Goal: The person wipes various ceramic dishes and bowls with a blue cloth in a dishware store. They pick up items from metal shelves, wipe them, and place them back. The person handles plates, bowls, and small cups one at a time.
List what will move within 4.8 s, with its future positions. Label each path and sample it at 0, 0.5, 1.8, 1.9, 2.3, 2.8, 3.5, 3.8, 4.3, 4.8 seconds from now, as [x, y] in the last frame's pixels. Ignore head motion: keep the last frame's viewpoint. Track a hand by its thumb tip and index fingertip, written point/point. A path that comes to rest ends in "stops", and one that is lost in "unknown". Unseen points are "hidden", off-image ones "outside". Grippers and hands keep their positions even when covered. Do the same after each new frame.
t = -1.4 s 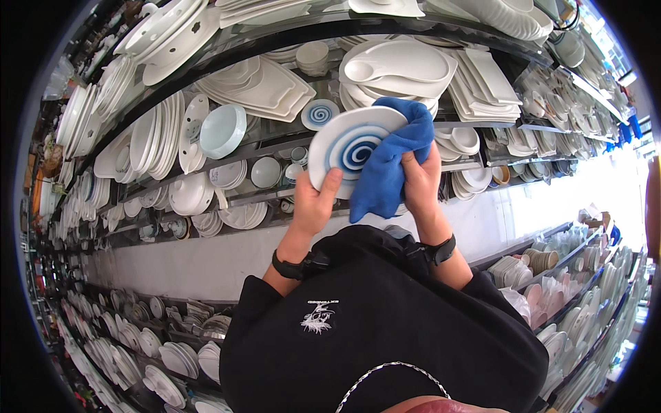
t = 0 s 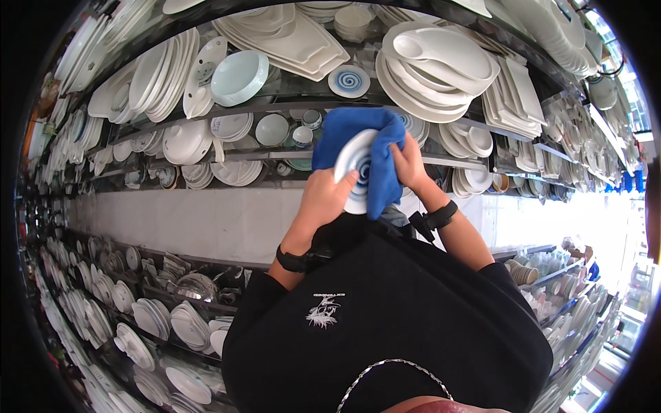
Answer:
larger white plate with blue spiral: [362, 172] [333, 135] [307, 128] [304, 128] [303, 121] [298, 116] [298, 113] [299, 112] [304, 109] [312, 104]
blue cloth: [378, 153] [411, 182] [375, 158] [375, 151] [366, 144] [361, 140] [352, 136] stops
left hand: [355, 172]/[352, 177] [319, 144]/[327, 142] [294, 135]/[309, 142] [291, 135]/[305, 140] [289, 129]/[306, 137] [284, 124]/[299, 127] [285, 120]/[299, 125] [287, 119]/[300, 122] [293, 114]/[304, 118] [301, 110]/[314, 117]
right hand: [387, 144]/[385, 133] [443, 163]/[428, 155] [371, 133]/[367, 122] [359, 131]/[361, 118] [363, 111]/[355, 110] [363, 103]/[356, 106] stops

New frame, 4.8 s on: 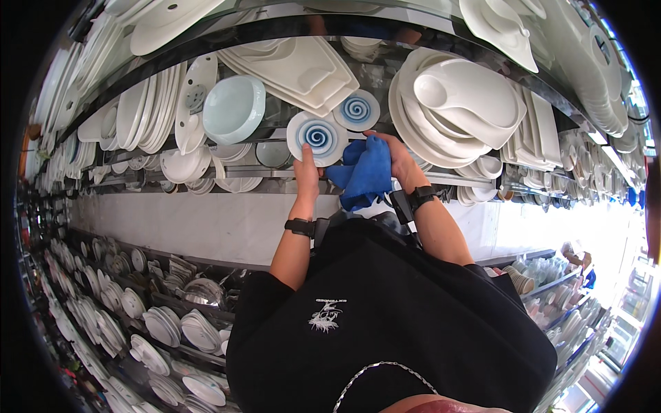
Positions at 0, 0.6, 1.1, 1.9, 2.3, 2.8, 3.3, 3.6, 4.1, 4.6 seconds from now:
larger white plate with blue spiral: [317, 137] [319, 137] [319, 137] [317, 137] [317, 139] [330, 139] [340, 138] [358, 130] [360, 124] [363, 117]
small white saucer with blue spiral: [356, 109] [356, 109] [360, 107] [343, 123] [338, 128] [336, 134] [341, 136] [359, 127] [361, 122] [364, 114]
blue cloth: [364, 172] [366, 175] [362, 155] [359, 162] [357, 168] [362, 180] [369, 190] [375, 190] [373, 182] [405, 201]
left hand: [305, 145]/[319, 151] [306, 143]/[320, 149] [308, 142]/[319, 149] [309, 142]/[321, 149] [316, 143]/[324, 147] [331, 147]/[330, 141] [340, 147]/[342, 146] [358, 140]/[359, 140] [354, 140]/[361, 144] [357, 141]/[364, 146]
right hand: [372, 134]/[362, 133] [369, 136]/[362, 135] [355, 112]/[380, 101] [354, 116]/[360, 112] [355, 124]/[355, 118] [355, 137]/[353, 126] [370, 151]/[371, 143] [382, 151]/[375, 152] [387, 143]/[380, 147] [403, 167]/[402, 164]

